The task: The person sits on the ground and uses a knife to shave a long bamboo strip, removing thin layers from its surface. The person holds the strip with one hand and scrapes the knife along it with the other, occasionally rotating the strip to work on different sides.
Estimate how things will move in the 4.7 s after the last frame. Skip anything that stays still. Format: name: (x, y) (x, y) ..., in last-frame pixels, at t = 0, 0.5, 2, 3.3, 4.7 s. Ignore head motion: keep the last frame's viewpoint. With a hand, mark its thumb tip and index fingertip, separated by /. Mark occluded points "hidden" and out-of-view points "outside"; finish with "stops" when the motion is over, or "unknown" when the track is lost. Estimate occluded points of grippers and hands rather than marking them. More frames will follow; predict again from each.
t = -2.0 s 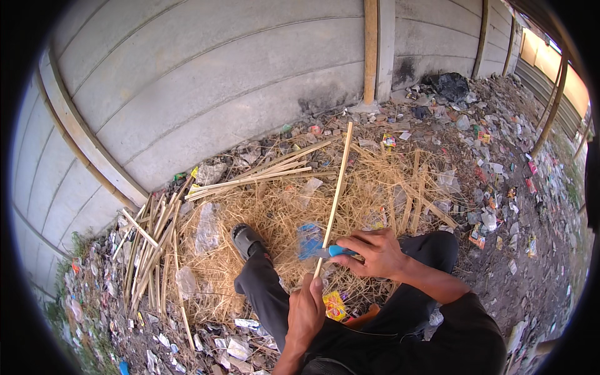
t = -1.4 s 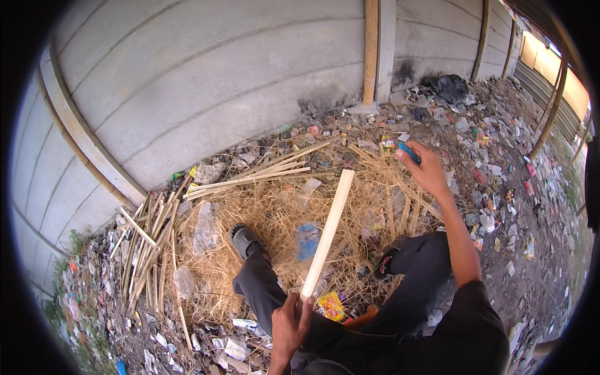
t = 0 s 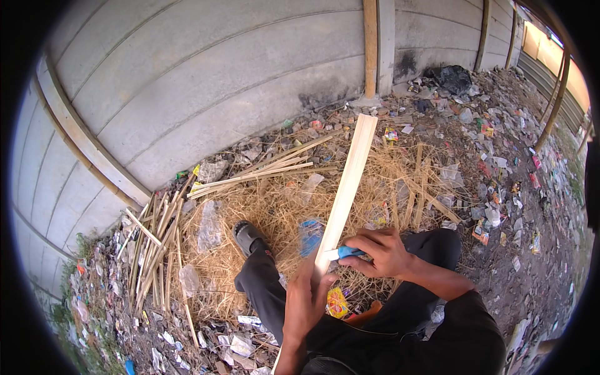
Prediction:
long bamboo strip: (334, 230) (335, 228) (324, 216) (300, 251) (328, 255)
blue utility knife: (347, 251) (352, 230) (339, 254) (398, 130) (412, 125)
left hand: (331, 272)/(320, 253) (330, 271)/(318, 253) (323, 265)/(310, 252) (296, 294)/(292, 288) (310, 302)/(308, 295)
right hand: (341, 263)/(347, 245) (344, 239)/(352, 224) (336, 258)/(343, 243) (389, 124)/(391, 127) (396, 122)/(400, 124)

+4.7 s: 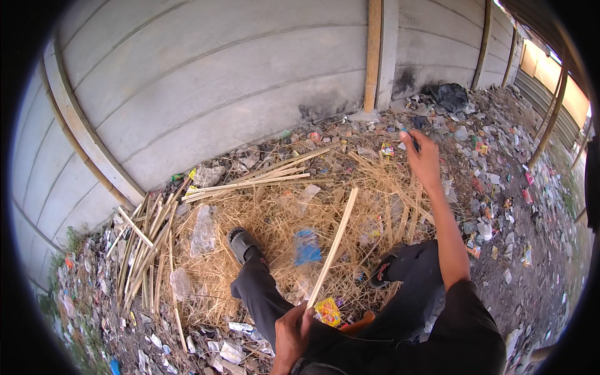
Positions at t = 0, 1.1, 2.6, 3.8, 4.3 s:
long bamboo strip: (328, 262) (342, 257) (319, 208) (326, 225) (330, 244)
blue utility knife: (413, 142) (381, 198) (329, 260) (333, 251) (371, 187)
left hand: (309, 308)/(307, 302) (317, 291)/(335, 287) (321, 264)/(307, 251) (320, 269)/(313, 259) (322, 284)/(316, 276)
right hand: (399, 138)/(402, 140) (370, 200)/(354, 195) (330, 269)/(327, 249) (331, 260)/(334, 242) (364, 192)/(368, 181)

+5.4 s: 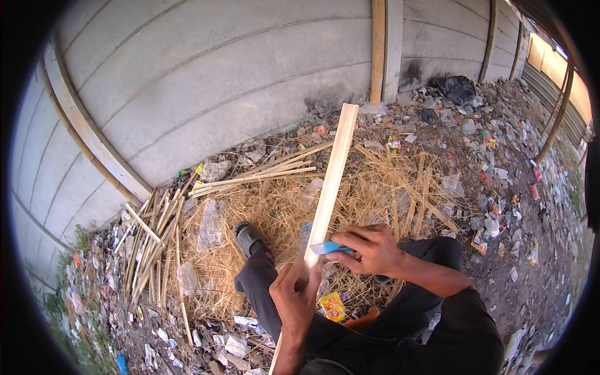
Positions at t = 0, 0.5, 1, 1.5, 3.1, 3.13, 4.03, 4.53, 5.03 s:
long bamboo strip: (319, 232) (319, 235) (317, 247) (313, 252) (318, 244) (321, 244) (328, 237) (328, 231) (336, 245)
blue utility knife: (334, 247) (337, 243) (351, 208) (398, 148) (379, 188) (373, 197) (374, 204) (337, 257) (381, 188)
left hand: (318, 267)/(303, 256) (316, 270)/(304, 259) (312, 285)/(303, 275) (302, 300)/(307, 295) (302, 290)/(315, 287) (305, 289)/(317, 285) (323, 267)/(320, 257) (324, 265)/(315, 245) (327, 283)/(322, 271)
right hand: (329, 259)/(334, 241) (334, 249)/(340, 232) (346, 212)/(353, 197) (397, 150)/(394, 155) (366, 193)/(367, 187) (360, 201)/(359, 193) (380, 203)/(362, 200) (334, 268)/(338, 249) (368, 189)/(375, 181)

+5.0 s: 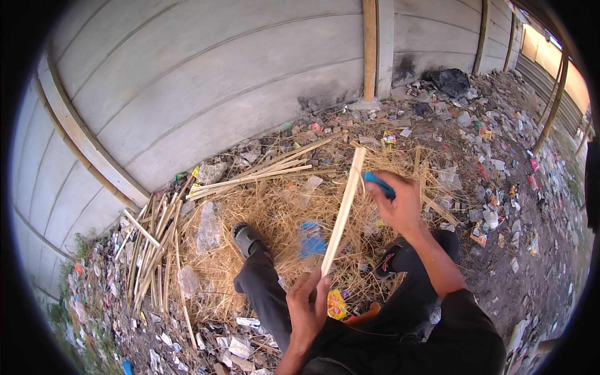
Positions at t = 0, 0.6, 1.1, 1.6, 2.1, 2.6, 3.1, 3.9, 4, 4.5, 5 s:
long bamboo strip: (334, 242) (325, 234) (323, 238) (324, 260) (295, 249) (273, 255) (273, 266) (323, 251) (324, 251) (327, 242) (327, 241)
blue utility knife: (377, 183) (339, 252) (335, 253) (372, 185) (403, 160) (408, 190) (390, 210) (347, 245) (348, 245) (382, 209) (342, 250)
left hand: (326, 281)/(321, 269) (320, 268)/(312, 255) (318, 265)/(311, 253) (318, 287)/(314, 274) (283, 287)/(284, 278) (280, 262)/(277, 241) (303, 262)/(294, 246) (324, 265)/(314, 255) (325, 265)/(317, 256) (316, 273)/(320, 270) (319, 270)/(319, 263)
right hand: (364, 185)/(371, 176) (332, 263)/(339, 246) (330, 263)/(338, 245) (365, 181)/(372, 172) (391, 160)/(393, 157) (380, 196)/(385, 169) (372, 215)/(372, 194) (339, 255)/(345, 238) (342, 252)/(348, 235) (371, 218)/(372, 199) (338, 261)/(346, 244)

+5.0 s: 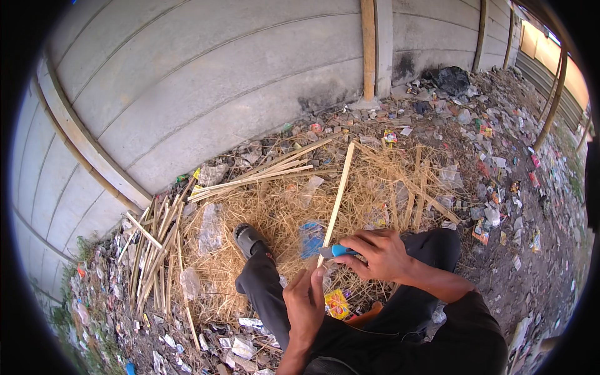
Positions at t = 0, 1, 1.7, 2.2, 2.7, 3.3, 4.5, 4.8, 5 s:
long bamboo strip: (326, 242) (325, 255) (334, 266) (352, 257) (335, 221) (344, 218) (336, 212) (344, 228) (324, 213)
blue utility knife: (341, 250) (345, 247) (382, 202) (408, 179) (386, 221) (347, 258) (347, 242) (422, 170) (406, 200)
left hand: (319, 270)/(319, 264) (323, 270)/(319, 259) (333, 276)/(329, 267) (330, 314)/(327, 296) (320, 282)/(311, 288) (327, 276)/(323, 282) (322, 274)/(319, 283) (322, 293)/(319, 302) (312, 275)/(308, 287)
right hand: (337, 261)/(344, 244) (341, 254)/(347, 239) (362, 193)/(351, 206) (399, 163)/(389, 182) (376, 231)/(373, 221) (340, 268)/(346, 252) (338, 249)/(347, 235) (409, 168)/(412, 171) (391, 198)/(395, 194)

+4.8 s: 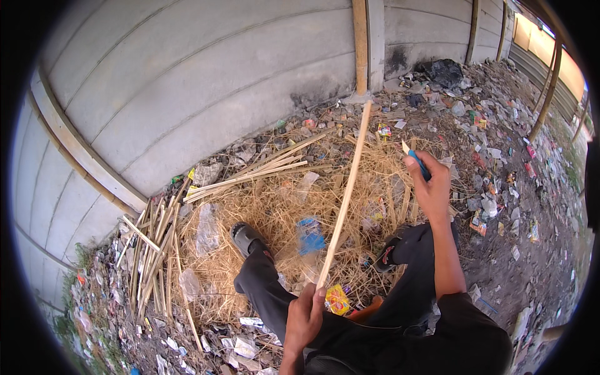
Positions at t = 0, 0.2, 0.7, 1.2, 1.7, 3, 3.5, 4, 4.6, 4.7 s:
long bamboo strip: (340, 223) (320, 209) (346, 218) (347, 208) (360, 224) (319, 227) (334, 212) (334, 202) (340, 201) (340, 203)
blue utility knife: (417, 162) (401, 193) (362, 236) (360, 240) (411, 161) (423, 151) (347, 242) (348, 235) (355, 218) (355, 219)
left hand: (321, 290)/(318, 299) (310, 272)/(307, 284) (334, 274)/(317, 285) (335, 275)/(319, 286) (335, 292)/(323, 301) (308, 296)/(301, 308) (319, 274)/(315, 269) (316, 274)/(313, 257) (319, 281)/(312, 264) (319, 282)/(313, 264)
right hand: (404, 160)/(407, 164) (387, 192)/(391, 188) (351, 247)/(359, 230) (348, 252)/(359, 233) (397, 158)/(401, 159) (413, 147)/(411, 153) (339, 255)/(344, 237) (339, 247)/(345, 230) (345, 230)/(354, 211) (346, 229)/(354, 213)

